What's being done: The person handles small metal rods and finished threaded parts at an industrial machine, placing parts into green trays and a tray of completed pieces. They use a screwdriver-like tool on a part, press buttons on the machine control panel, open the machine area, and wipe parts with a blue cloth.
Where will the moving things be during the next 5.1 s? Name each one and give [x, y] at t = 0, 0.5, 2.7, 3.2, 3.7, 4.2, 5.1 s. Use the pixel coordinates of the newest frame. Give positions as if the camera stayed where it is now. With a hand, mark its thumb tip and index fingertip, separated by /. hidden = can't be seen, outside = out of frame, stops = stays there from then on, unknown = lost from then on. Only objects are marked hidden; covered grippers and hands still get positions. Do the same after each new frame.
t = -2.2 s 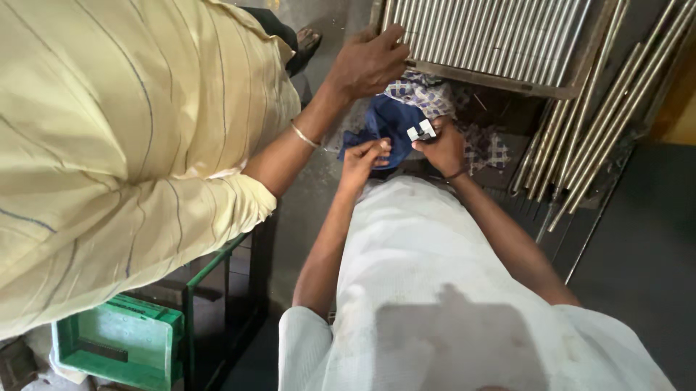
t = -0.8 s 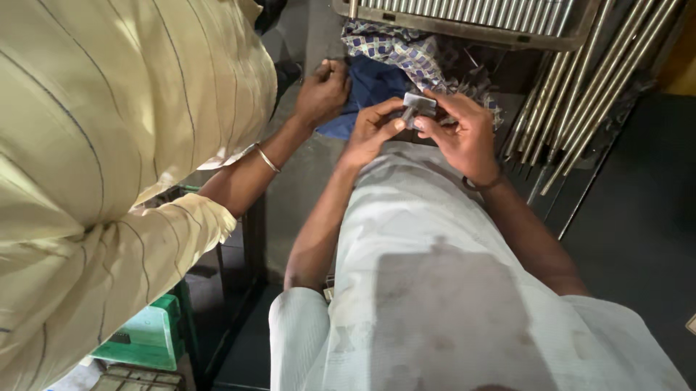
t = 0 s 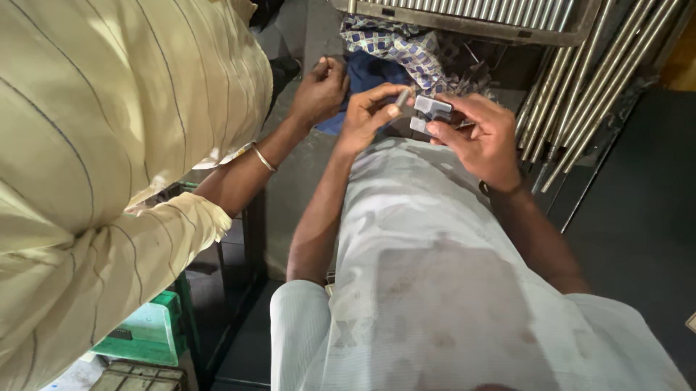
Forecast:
small metal snap gauge: [430, 115] [424, 116] [412, 90] stops
left hand: [400, 110]/[408, 93] [391, 108]/[394, 91] [376, 148]/[388, 149] [336, 215]/[340, 227] [336, 234]/[343, 238] [311, 236]/[314, 238] [266, 255]/[274, 256]
right hand: [430, 125]/[433, 96] [429, 128]/[432, 106] outside [413, 93]/[422, 59] [415, 88]/[423, 60] [416, 88]/[438, 54] [379, 96]/[407, 72]

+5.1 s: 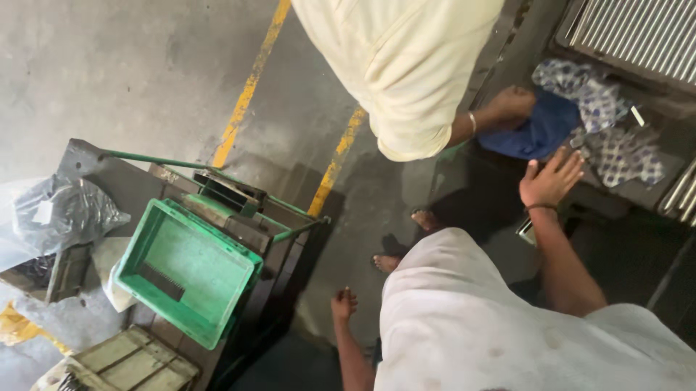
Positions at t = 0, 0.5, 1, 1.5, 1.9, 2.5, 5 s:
left hand: [352, 275]/[355, 282] outside/[228, 389] unknown
right hand: [534, 153]/[570, 138] [450, 221]/[471, 210] [333, 246]/[341, 235] [298, 277]/[305, 262] [317, 293]/[321, 281] outside/[244, 389] unknown

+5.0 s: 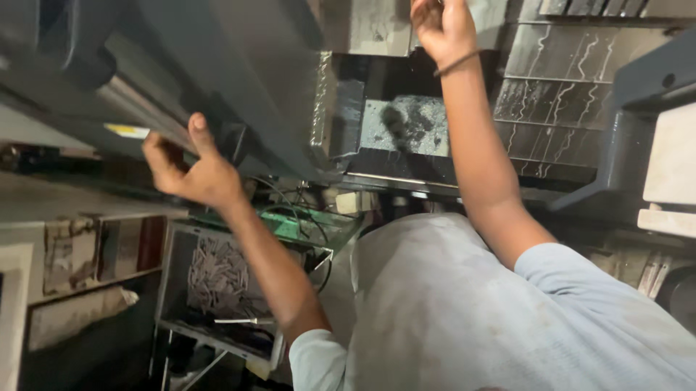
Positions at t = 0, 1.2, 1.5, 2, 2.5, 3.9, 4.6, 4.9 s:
sliding machine door with window and handle: [163, 87] [19, 124] [19, 124] [19, 124] [19, 124] [143, 49] [171, 78] [218, 49]
short machined metal pin: hidden [434, 85] [417, 97] [361, 154] [395, 159] hidden hidden hidden
short dull metal pin blank: hidden hidden [191, 286] [331, 158] [380, 147] hidden hidden hidden
left hand: [195, 121]/[174, 126] [240, 258]/[235, 259] [181, 281]/[185, 286] [334, 165]/[327, 154] [379, 147]/[384, 142] [189, 148]/[183, 146] [210, 180]/[201, 173] [301, 189]/[310, 185]

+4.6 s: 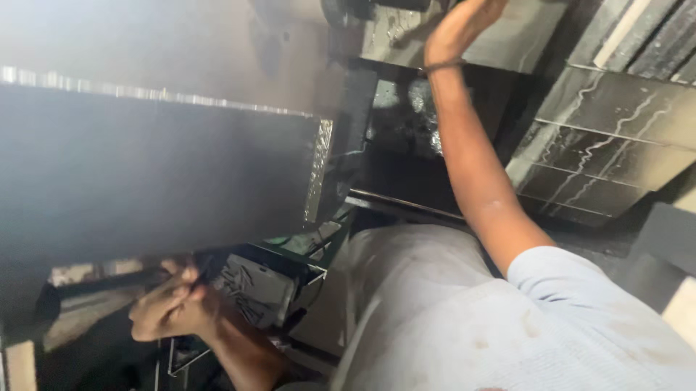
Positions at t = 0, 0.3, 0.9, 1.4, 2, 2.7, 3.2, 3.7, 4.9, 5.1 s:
sliding machine door with window and handle: [141, 185] [183, 233] [417, 376] [508, 389] [437, 305] stops
short machined metal pin: hidden hidden hidden hidden hidden hidden outside outside [291, 387] [296, 370]
screwdriver-like tool with dark handle: [233, 360] [233, 360] [233, 360] [233, 360] [233, 360] [244, 312] outside outside [279, 370] [232, 302]
left hand: [193, 281]/[184, 272] [283, 322]/[293, 310] outside outside [429, 344]/[422, 337] outside outside outside outside/[290, 386] [295, 372]/[292, 365]

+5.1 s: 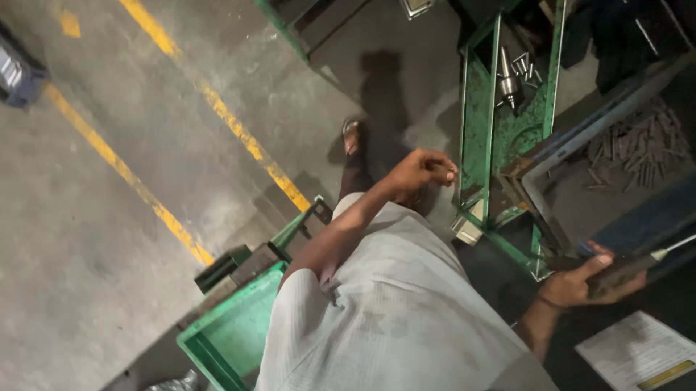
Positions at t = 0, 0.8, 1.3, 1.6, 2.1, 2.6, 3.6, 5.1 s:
short machined metal pin: [450, 174] [372, 196] [330, 209] [357, 264] [335, 313] [311, 323] [292, 358] hidden
screwdriver-like tool with dark handle: [646, 261] hidden hidden hidden hidden hidden hidden [580, 231]
thin shiny metal gauge rod: hidden hidden hidden hidden [273, 278] [274, 278] [292, 303] hidden
left hand: [452, 175]/[456, 170] [359, 87]/[360, 81] [331, 207]/[329, 205] [355, 259]/[356, 257] [334, 310]/[333, 306] [311, 335]/[307, 325] [288, 360]/[282, 353] [403, 295]/[413, 292]
right hand: [588, 247]/[625, 250] [431, 90]/[434, 92] [265, 158]/[266, 158] [268, 287]/[262, 285] [274, 285]/[269, 278] [277, 278]/[275, 272] [283, 292]/[289, 281] unknown

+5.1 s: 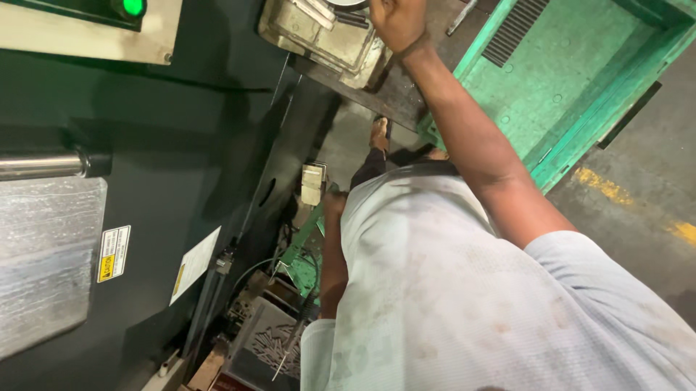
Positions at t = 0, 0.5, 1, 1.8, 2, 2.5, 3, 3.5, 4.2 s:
left hand: [358, 176]/[348, 178] [351, 169]/[346, 171] [356, 176]/[355, 175] [350, 161]/[349, 159] [347, 164]/[348, 162] [367, 144]/[362, 149] [424, 170]/[413, 162] [478, 213]/[480, 197] [590, 290]/[585, 290]

